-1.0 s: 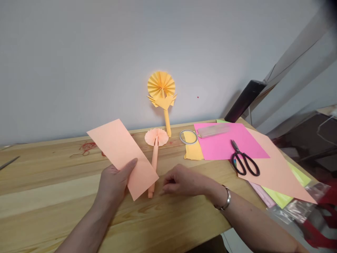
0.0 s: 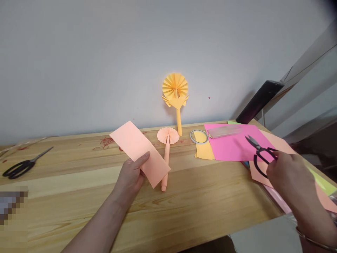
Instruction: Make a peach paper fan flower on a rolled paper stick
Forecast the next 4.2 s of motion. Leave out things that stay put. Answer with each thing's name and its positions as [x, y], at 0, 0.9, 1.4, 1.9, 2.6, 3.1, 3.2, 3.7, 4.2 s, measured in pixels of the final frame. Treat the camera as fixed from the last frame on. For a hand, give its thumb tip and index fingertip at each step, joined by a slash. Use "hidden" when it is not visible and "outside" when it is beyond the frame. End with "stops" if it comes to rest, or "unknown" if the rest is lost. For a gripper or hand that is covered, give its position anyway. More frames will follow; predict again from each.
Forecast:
folded peach paper strip: [140, 152] [134, 150] [132, 149] [136, 149] stops
black-handled scissors: [263, 155] [192, 179] [191, 175] stops
left hand: [150, 153]/[149, 151] [145, 150]/[143, 146] [144, 149]/[142, 146] [147, 151]/[145, 146] stops
right hand: [269, 157]/[265, 150] [197, 174]/[188, 200] [191, 169]/[184, 197] [189, 166]/[180, 197] [189, 168]/[184, 197] [189, 168]/[186, 197] [189, 168]/[186, 197] [186, 170]/[187, 196] [185, 170]/[187, 195]

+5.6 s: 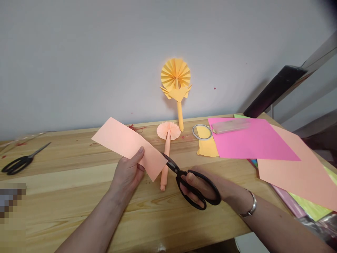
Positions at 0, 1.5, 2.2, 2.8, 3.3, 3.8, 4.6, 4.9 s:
right hand: [185, 175]/[188, 198] [182, 179]/[189, 197] [180, 179]/[190, 195] [186, 173]/[191, 194] [191, 170]/[191, 196] [191, 169]/[187, 194] [188, 171]/[192, 195] [184, 172]/[190, 194]

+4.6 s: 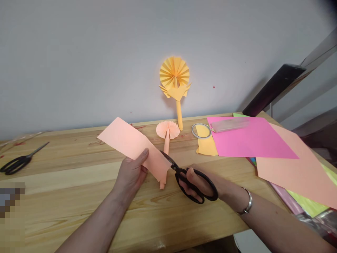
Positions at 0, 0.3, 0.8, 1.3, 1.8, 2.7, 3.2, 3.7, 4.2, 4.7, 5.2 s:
folded peach paper strip: [135, 145] [134, 146] [134, 145] [134, 145] [135, 145] [139, 146] [138, 146] [138, 146] [139, 147] stops
left hand: [148, 149]/[146, 144] [148, 149]/[145, 144] [148, 148]/[145, 144] [147, 148]/[145, 144] [149, 148]/[145, 144] [152, 150]/[150, 146] [151, 150]/[149, 146] [151, 150]/[149, 146] [152, 150]/[150, 147] stops
right hand: [187, 170]/[191, 193] [183, 170]/[189, 192] [182, 174]/[190, 192] [178, 175]/[189, 190] [184, 168]/[190, 191] [183, 169]/[189, 191] [182, 169]/[188, 190] [180, 171]/[187, 190] [182, 167]/[189, 190] [189, 165]/[187, 189] [188, 165]/[185, 189]

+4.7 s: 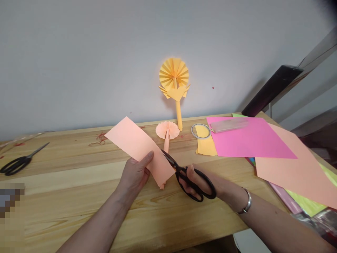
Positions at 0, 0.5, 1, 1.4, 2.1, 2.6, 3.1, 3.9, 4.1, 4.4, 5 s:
folded peach paper strip: [141, 148] [141, 148] [140, 149] [131, 139] [109, 107] [116, 108] stops
black-handled scissors: [187, 176] [187, 176] [187, 176] [192, 174] [191, 151] stops
left hand: [153, 151]/[152, 147] [153, 151]/[152, 147] [152, 151]/[150, 147] [144, 141]/[146, 137] [132, 114]/[132, 103] [134, 115]/[137, 106] [136, 116]/[136, 104] [134, 116]/[138, 109] stops
right hand: [188, 165]/[186, 189] [187, 165]/[185, 189] [186, 165]/[187, 189] [198, 156]/[189, 188] [188, 138]/[190, 173] [189, 138]/[204, 174] [191, 138]/[198, 173] [187, 140]/[198, 172] [187, 138]/[200, 169] [189, 139]/[203, 168] [195, 140]/[188, 171]

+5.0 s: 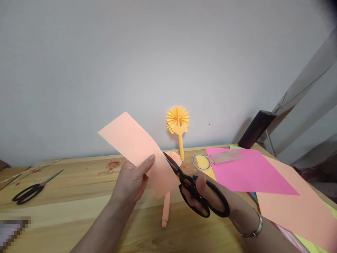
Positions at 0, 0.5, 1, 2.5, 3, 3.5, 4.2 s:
folded peach paper strip: [140, 149] [137, 148] [144, 152] [144, 152] [145, 153] stops
left hand: [153, 155]/[153, 149] [153, 157]/[153, 150] [158, 158]/[158, 151] stops
right hand: [195, 180]/[192, 205] [202, 165]/[188, 200] [199, 170]/[189, 201] [193, 171]/[191, 199] unknown

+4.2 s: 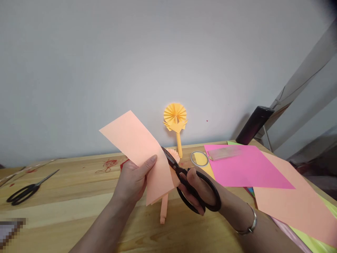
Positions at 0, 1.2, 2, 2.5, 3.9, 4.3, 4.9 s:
folded peach paper strip: [142, 150] [143, 152] [144, 151] [145, 152] [147, 154] [148, 154] [150, 156]
left hand: [156, 155]/[156, 149] [157, 156]/[156, 149] [158, 157]/[158, 150] [158, 157]/[158, 151] [160, 158]/[161, 151] [161, 158]/[161, 151] [162, 160]/[163, 154]

